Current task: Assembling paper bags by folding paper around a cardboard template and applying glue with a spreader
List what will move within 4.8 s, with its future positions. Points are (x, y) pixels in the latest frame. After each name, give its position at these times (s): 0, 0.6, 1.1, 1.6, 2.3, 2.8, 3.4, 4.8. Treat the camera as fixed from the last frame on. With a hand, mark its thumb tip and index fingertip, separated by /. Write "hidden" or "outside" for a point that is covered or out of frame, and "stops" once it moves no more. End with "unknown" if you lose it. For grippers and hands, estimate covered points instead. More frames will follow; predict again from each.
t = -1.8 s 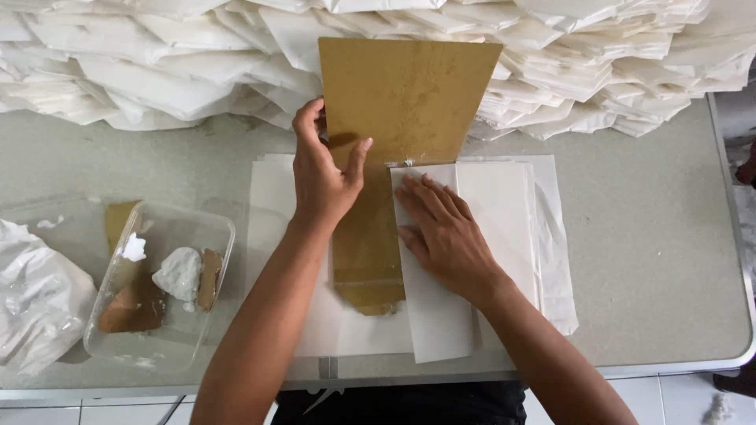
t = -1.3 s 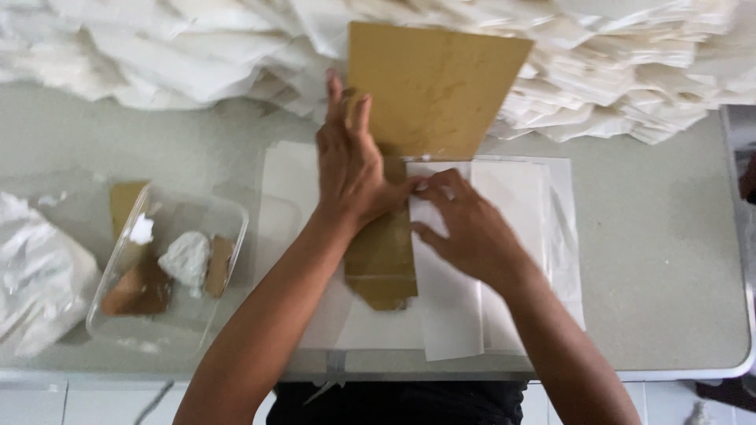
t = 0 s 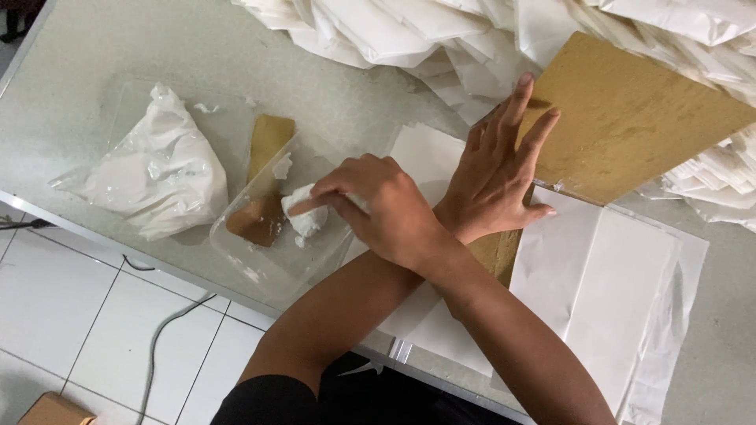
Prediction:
small brown cardboard glue spreader: (302, 207) (586, 226) (586, 203) (552, 193) (560, 189) (578, 197) (546, 207) (564, 220)
white paper sheet: (515, 272) (520, 289) (526, 290) stops
hinged tan cardboard template: (579, 175) (569, 167) (569, 172) (570, 169) (570, 168) (566, 164) (560, 171) (560, 171)
left hand: (554, 217)/(555, 109) (534, 179)/(554, 112) (555, 204)/(556, 114) (544, 198)/(554, 116) (545, 201)/(553, 115) (507, 160)/(517, 120) (507, 154)/(496, 127) (507, 152)/(494, 122)
right hand: (329, 195)/(318, 194) (589, 234)/(599, 201) (597, 217)/(586, 196) (567, 208)/(555, 196) (573, 203)/(558, 196) (585, 199)/(588, 182) (549, 201)/(550, 203) (543, 226)/(552, 215)

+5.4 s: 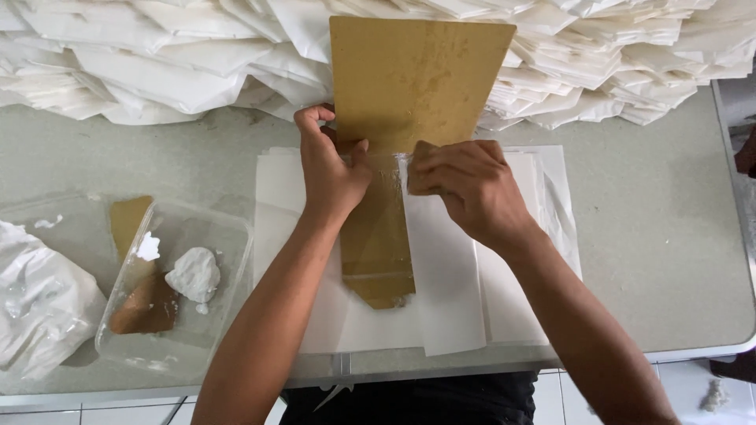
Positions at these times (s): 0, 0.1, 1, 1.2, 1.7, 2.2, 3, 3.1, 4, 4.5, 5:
small brown cardboard glue spreader: (419, 169) (417, 171) (417, 190) (418, 229) (412, 192) (239, 261) (278, 193) (348, 181) (409, 189) (404, 203) (401, 189)
hinged tan cardboard template: (404, 141) (404, 140) (404, 141) (404, 142) (405, 141) (405, 140) (412, 132) (413, 117) (405, 142) stops
left hand: (358, 143)/(328, 117) (358, 143)/(328, 117) (363, 143)/(333, 106) (362, 144)/(343, 108) (361, 144)/(344, 111) (360, 153)/(346, 111) (345, 145)/(317, 113) (388, 153)/(335, 99) (365, 138)/(347, 125) (363, 137)/(348, 125) (366, 136)/(346, 119)
right hand: (432, 172)/(422, 185) (429, 175)/(425, 191) (422, 215)/(414, 220) (429, 238)/(415, 244) (419, 209)/(403, 212) (277, 255)/(248, 253) (308, 193)/(315, 200) (361, 191)/(369, 166) (420, 193)/(410, 202) (411, 211)/(403, 220) (414, 197)/(394, 206)

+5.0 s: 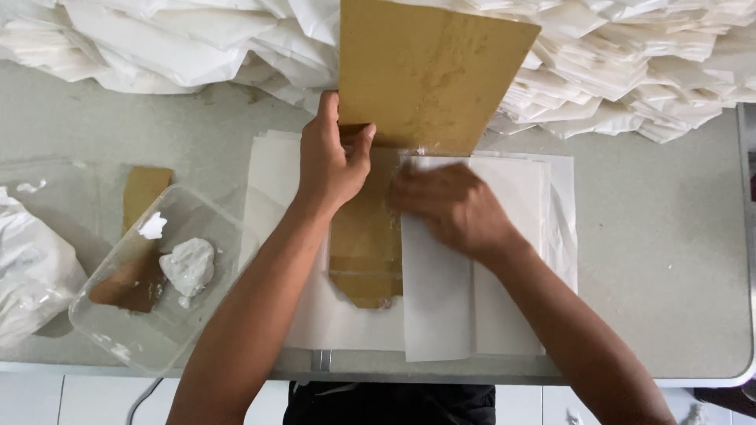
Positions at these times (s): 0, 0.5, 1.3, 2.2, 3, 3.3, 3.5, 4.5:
small brown cardboard glue spreader: (400, 187) (402, 236) (402, 236) (400, 252) (161, 293) (163, 259) (356, 208) (414, 284)
right hand: (413, 197)/(392, 203) (400, 232)/(396, 245) (407, 238)/(395, 246) (407, 254)/(385, 258) (190, 264)/(162, 300) (181, 260)/(167, 248) (349, 226)/(378, 212) (420, 275)/(409, 294)

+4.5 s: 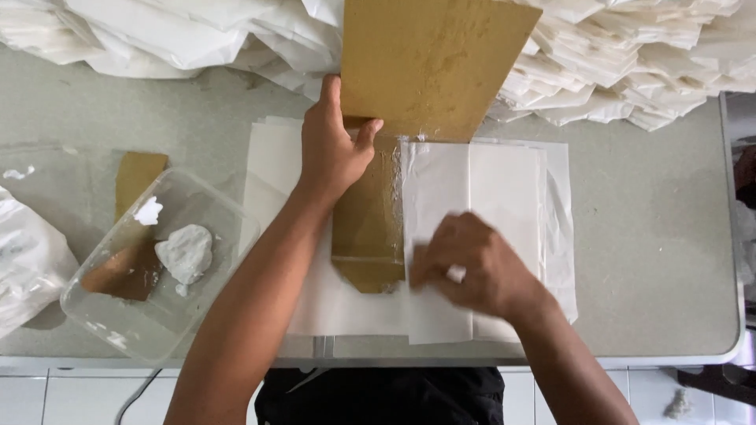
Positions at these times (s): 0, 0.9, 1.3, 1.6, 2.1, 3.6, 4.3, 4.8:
small brown cardboard glue spreader: (419, 267) (401, 222) (403, 258) (397, 164) (412, 231) (412, 263) (413, 323) (331, 280)
hinged tan cardboard template: (411, 125) (410, 127) (408, 128) (410, 129) (408, 130) (404, 139) (397, 144) (409, 124)
left hand: (377, 118)/(351, 99) (375, 121)/(350, 94) (375, 121)/(350, 92) (374, 122)/(353, 96) (372, 120)/(350, 105) (377, 119)/(353, 100) (374, 118)/(352, 74) (375, 120)/(343, 81)
right hand: (425, 258)/(415, 277) (402, 211)/(391, 238) (406, 254)/(392, 269) (422, 170)/(392, 174) (411, 220)/(407, 243) (414, 283)/(401, 289) (414, 336)/(409, 357) (358, 289)/(339, 285)

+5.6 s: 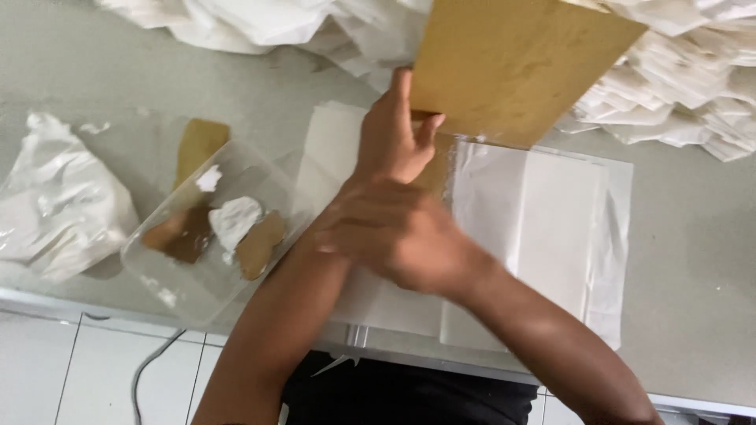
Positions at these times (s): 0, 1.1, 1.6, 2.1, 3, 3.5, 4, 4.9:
white paper sheet: (461, 230) (455, 242) (454, 241) (455, 244) (539, 267) (530, 259) (460, 239) (456, 239)
hinged tan cardboard template: (478, 123) (486, 118) (486, 116) (486, 119) (481, 127) (483, 123) (482, 116) (493, 115)
left hand: (439, 117)/(420, 80) (443, 118)/(417, 78) (441, 118)/(415, 78) (443, 118)/(416, 80) (441, 115)/(415, 83) (441, 116)/(416, 85) (441, 118)/(415, 87) (422, 118)/(410, 71)
right hand: (330, 234)/(324, 238) (515, 149)/(522, 154) (512, 152)/(518, 155) (503, 156)/(517, 159) (545, 146)/(533, 161) (542, 152)/(528, 159) (514, 143)/(518, 153) (508, 145)/(515, 150)

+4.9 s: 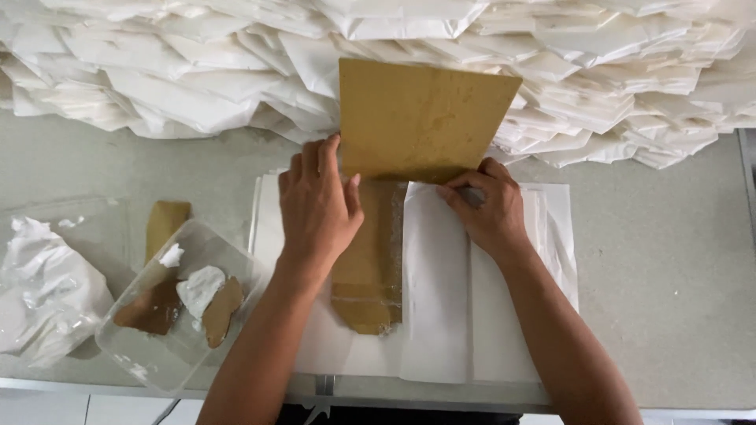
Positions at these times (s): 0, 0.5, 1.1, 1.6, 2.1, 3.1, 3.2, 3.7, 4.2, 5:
left hand: (353, 179)/(335, 141) (342, 208)/(322, 160) (330, 207)/(323, 171) (332, 192)/(329, 167) (298, 193)/(296, 169) (394, 185)/(386, 168) (393, 182)/(382, 168) (404, 190)/(390, 184) (411, 190)/(398, 185) (411, 186)/(401, 182)
right hand: (442, 188)/(450, 191) (443, 188)/(449, 188) (444, 189)/(450, 190) (449, 189)/(455, 190) (446, 188)/(454, 189) (442, 192)/(465, 187) stops

